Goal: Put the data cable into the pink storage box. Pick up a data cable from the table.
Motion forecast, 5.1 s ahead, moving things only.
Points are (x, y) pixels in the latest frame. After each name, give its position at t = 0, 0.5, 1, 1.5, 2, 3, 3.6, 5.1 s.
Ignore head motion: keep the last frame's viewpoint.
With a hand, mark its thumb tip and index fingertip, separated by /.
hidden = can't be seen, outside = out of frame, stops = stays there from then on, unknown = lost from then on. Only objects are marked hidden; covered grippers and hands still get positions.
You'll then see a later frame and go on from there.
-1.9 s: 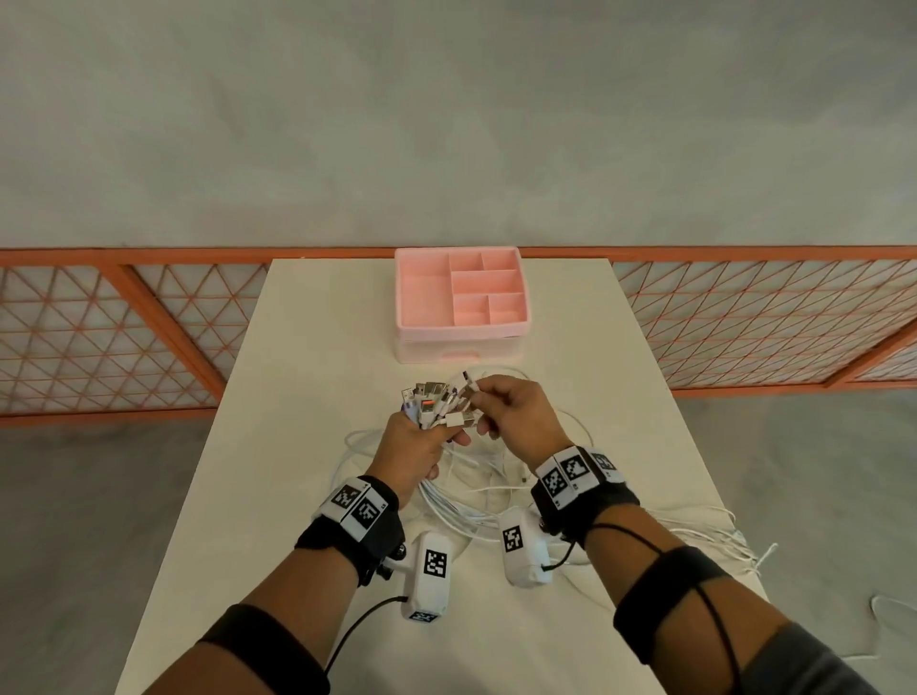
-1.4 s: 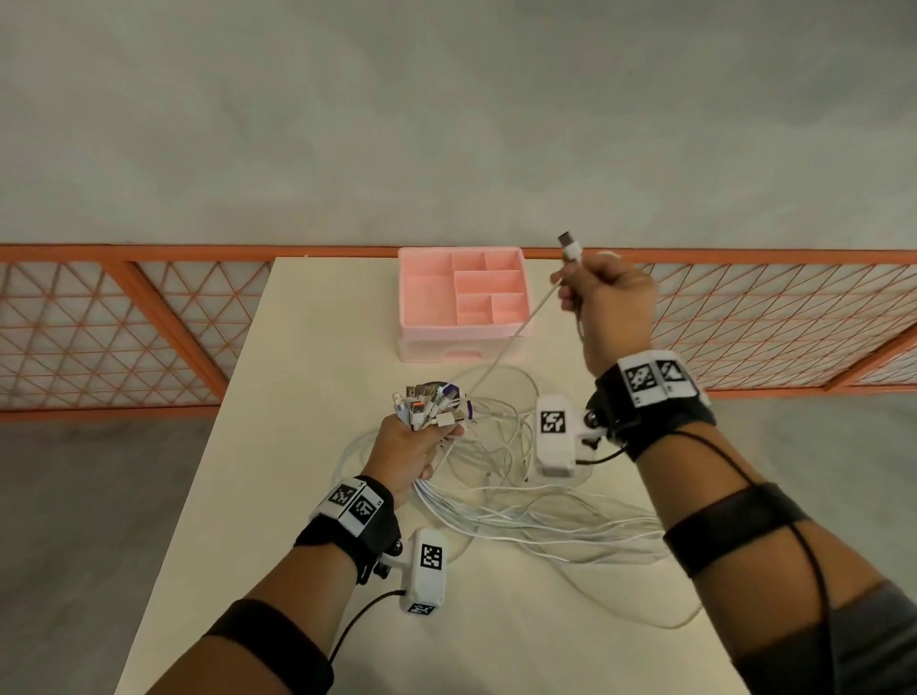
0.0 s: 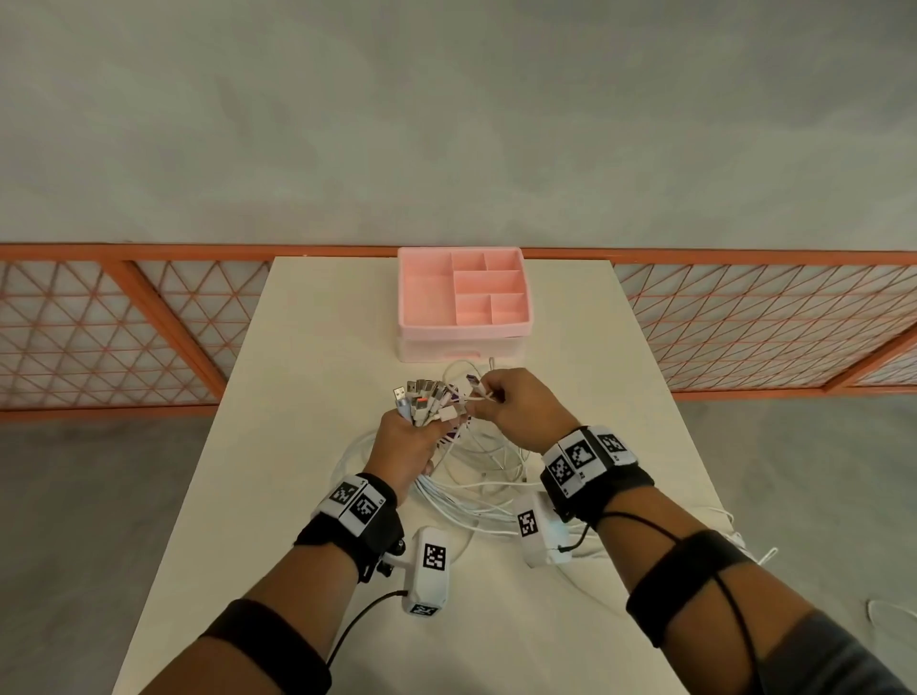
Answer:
bundle of white data cables: (456, 504) (459, 499) (456, 501) (451, 527) (474, 471) (469, 481) (459, 473) (459, 493)
white data cable: (480, 381) (506, 340) (555, 337) (687, 286) (532, 340) (535, 315) (443, 396) (484, 398)
left hand: (457, 417)/(454, 414) (457, 416)/(449, 417) (456, 413)/(451, 402) (415, 441)/(406, 451) (456, 378)/(467, 371) (443, 386)/(446, 390) (433, 368)/(445, 394) (479, 413)/(479, 409)
right hand: (468, 407)/(487, 410) (499, 343)/(507, 350) (549, 338)/(562, 356) (698, 272)/(696, 284) (539, 338)/(531, 355) (549, 317)/(529, 296) (445, 397)/(426, 394) (494, 380)/(468, 384)

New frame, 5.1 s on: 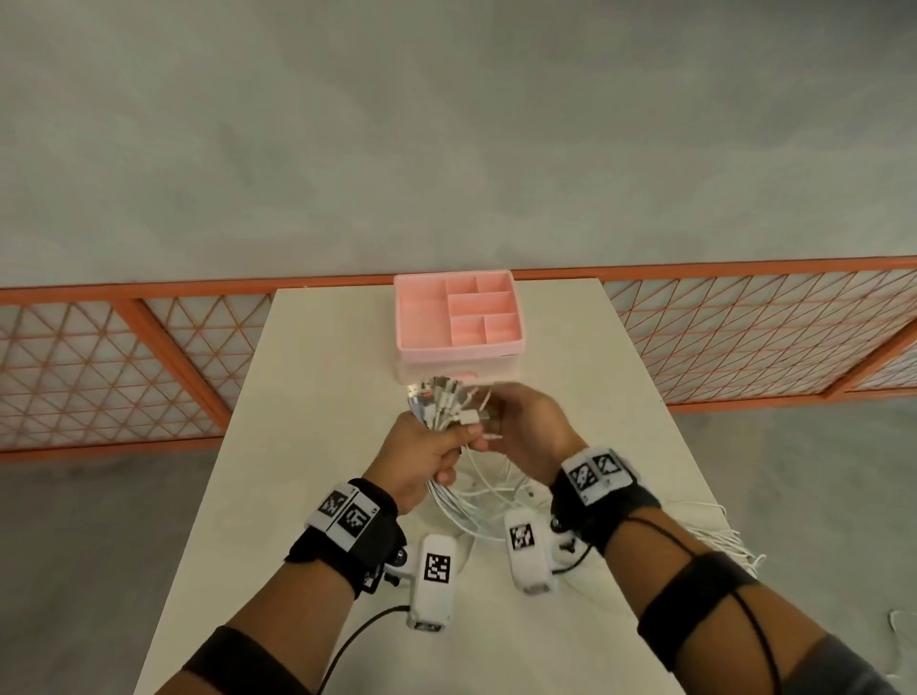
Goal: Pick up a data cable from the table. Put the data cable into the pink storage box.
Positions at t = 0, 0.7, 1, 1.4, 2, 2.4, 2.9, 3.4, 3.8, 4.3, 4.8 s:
bundle of white data cables: (458, 506) (452, 508) (457, 505) (457, 509) (468, 534) (457, 483) (467, 489) (454, 503) (462, 481) (453, 499) (444, 536)
white data cable: (479, 413) (477, 419) (467, 424) (458, 448) (511, 365) (490, 394) (480, 396) (604, 222) (512, 387) (538, 311) (568, 307)
left hand: (474, 427)/(475, 423) (440, 424)/(447, 425) (441, 410)/(456, 418) (463, 419)/(466, 433) (481, 468)/(488, 460) (434, 400)/(446, 393) (464, 406)/(465, 408) (426, 427)/(426, 434) (432, 395)/(440, 401) (438, 414)/(435, 419) (419, 475)/(417, 468)
right hand: (487, 395)/(463, 400) (480, 381)/(475, 411) (483, 415)/(474, 437) (465, 460)/(457, 474) (515, 360)/(500, 373) (494, 392)/(496, 415) (477, 359)/(480, 389) (692, 171)/(674, 194) (544, 359)/(519, 373) (574, 324)/(552, 327) (601, 317)/(579, 320)

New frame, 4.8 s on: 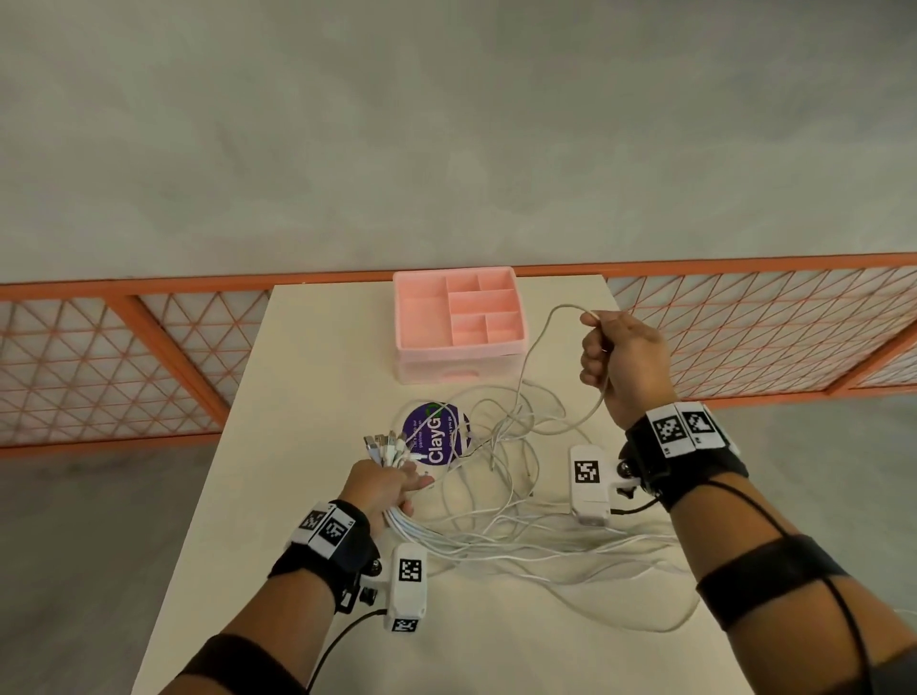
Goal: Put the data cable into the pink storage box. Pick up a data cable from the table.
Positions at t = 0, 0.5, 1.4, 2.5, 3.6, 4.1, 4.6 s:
bundle of white data cables: (444, 542) (455, 490) (458, 512) (455, 520) (448, 521) (449, 535) (465, 472)
white data cable: (573, 308) (487, 432) (588, 334) (476, 410) (504, 438) (559, 235) (483, 394)
left hand: (419, 479)/(417, 472) (429, 401)/(439, 403) (447, 419)/(445, 419) (454, 445)/(450, 445) (429, 458)/(416, 457) (419, 468)/(412, 472) (439, 385)/(436, 388)
right hand: (607, 319)/(584, 322) (501, 423)/(494, 438) (614, 353)/(613, 350) (486, 399)/(484, 411) (517, 441)/(520, 450) (625, 212)/(626, 220) (515, 391)/(518, 396)

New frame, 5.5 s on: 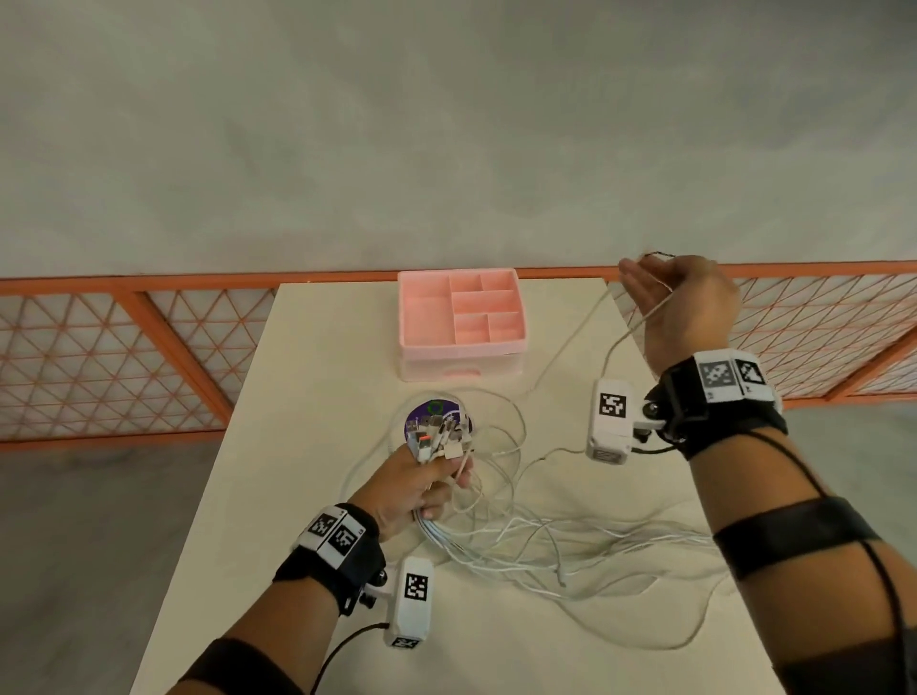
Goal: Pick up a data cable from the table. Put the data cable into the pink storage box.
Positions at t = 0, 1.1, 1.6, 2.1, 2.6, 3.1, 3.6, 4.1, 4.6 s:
bundle of white data cables: (458, 547) (467, 522) (462, 516) (512, 416) (461, 392) (455, 408) (459, 410) (482, 394) (463, 407)
white data cable: (616, 287) (569, 298) (642, 409) hidden hidden hidden hidden hidden hidden
left hand: (461, 459)/(468, 468) (472, 435)/(465, 444) (443, 416)/(448, 434) (495, 296)/(506, 323) (404, 280)/(417, 304) (396, 294)/(411, 314) (394, 294)/(411, 315) (429, 263)/(446, 290) (395, 281)/(411, 303)
right hand: (667, 273)/(654, 264) (584, 276)/(584, 285) (827, 309)/(832, 283) (557, 349)/(531, 361) (528, 449)/(549, 445) (573, 469)/(579, 474) (685, 356)/(695, 381) (489, 449)/(479, 430) (627, 422)/(616, 423)

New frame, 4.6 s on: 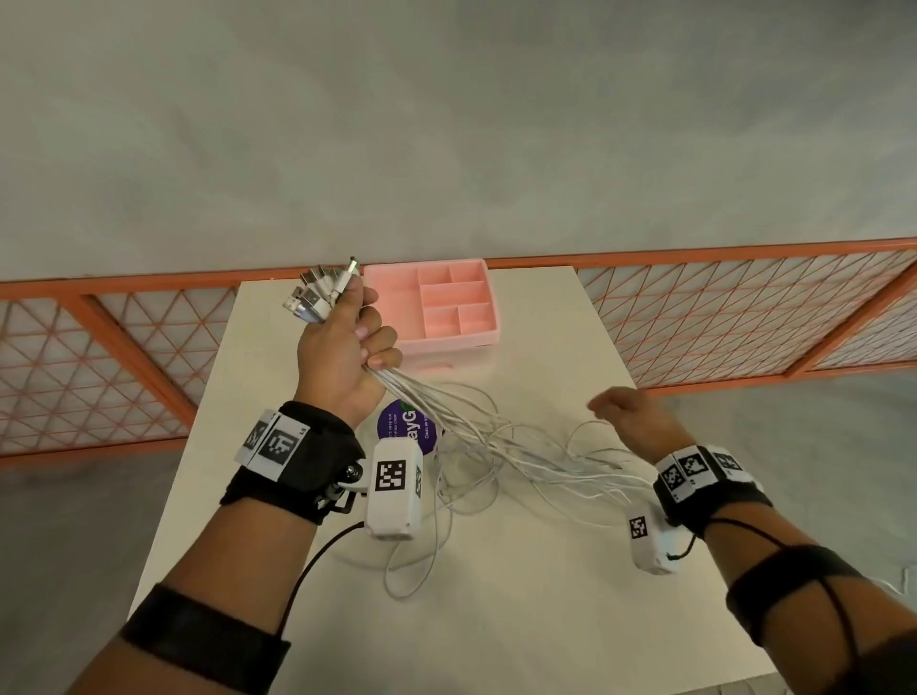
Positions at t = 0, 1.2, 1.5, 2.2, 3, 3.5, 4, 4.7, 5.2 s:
bundle of white data cables: (430, 404) (418, 539) (422, 533) (430, 490) (429, 479) (396, 442) (422, 481) (422, 476) (422, 500)
white data cable: hidden (607, 371) (607, 360) (476, 307) (409, 394) (506, 427) (470, 356) (453, 306) (439, 349)
left hand: (353, 276)/(371, 299) (410, 427)/(407, 448) (413, 418)/(410, 440) (416, 373)/(412, 397) (402, 369)/(412, 388) (332, 351)/(338, 376) (405, 376)/(397, 392) (411, 379)/(414, 388) (415, 408)/(409, 412)
right hand: (597, 410)/(587, 411) (648, 367)/(644, 353) (700, 270)/(698, 264) (479, 310)/(461, 300) (413, 403)/(419, 396) (516, 431)/(513, 438) (464, 327)/(448, 330) (478, 304)/(477, 284) (455, 392)/(449, 355)

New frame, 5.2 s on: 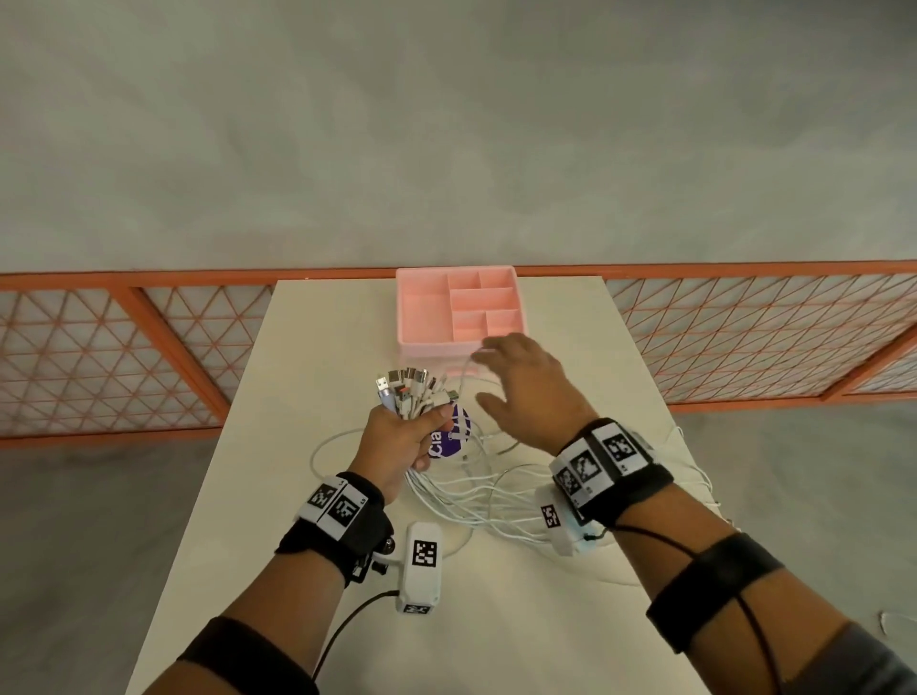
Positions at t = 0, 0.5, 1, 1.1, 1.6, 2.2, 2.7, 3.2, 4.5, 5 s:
bundle of white data cables: (447, 499) (439, 501) (432, 514) (440, 514) (441, 511) (460, 494) (425, 433) (457, 466) (443, 509) (443, 494)
white data cable: (471, 352) (457, 389) (486, 375) (492, 373) (519, 360) hidden hidden hidden hidden hidden
left hand: (444, 408)/(438, 412) (433, 407)/(435, 415) (421, 424)/(418, 425) (432, 421)/(429, 422) (438, 417)/(441, 424) (424, 382)/(434, 404) (360, 345)/(364, 371) (378, 380)/(378, 404) (440, 451)/(455, 439) (437, 438)/(450, 425)
right hand: (484, 395)/(479, 358) (460, 384)/(464, 395) (553, 359)/(559, 312) (486, 390)/(484, 342) (529, 358)/(527, 367) (664, 373)/(709, 379) (475, 466)/(484, 474) (658, 476)/(673, 480) (393, 410)/(380, 392) (410, 394)/(420, 355)

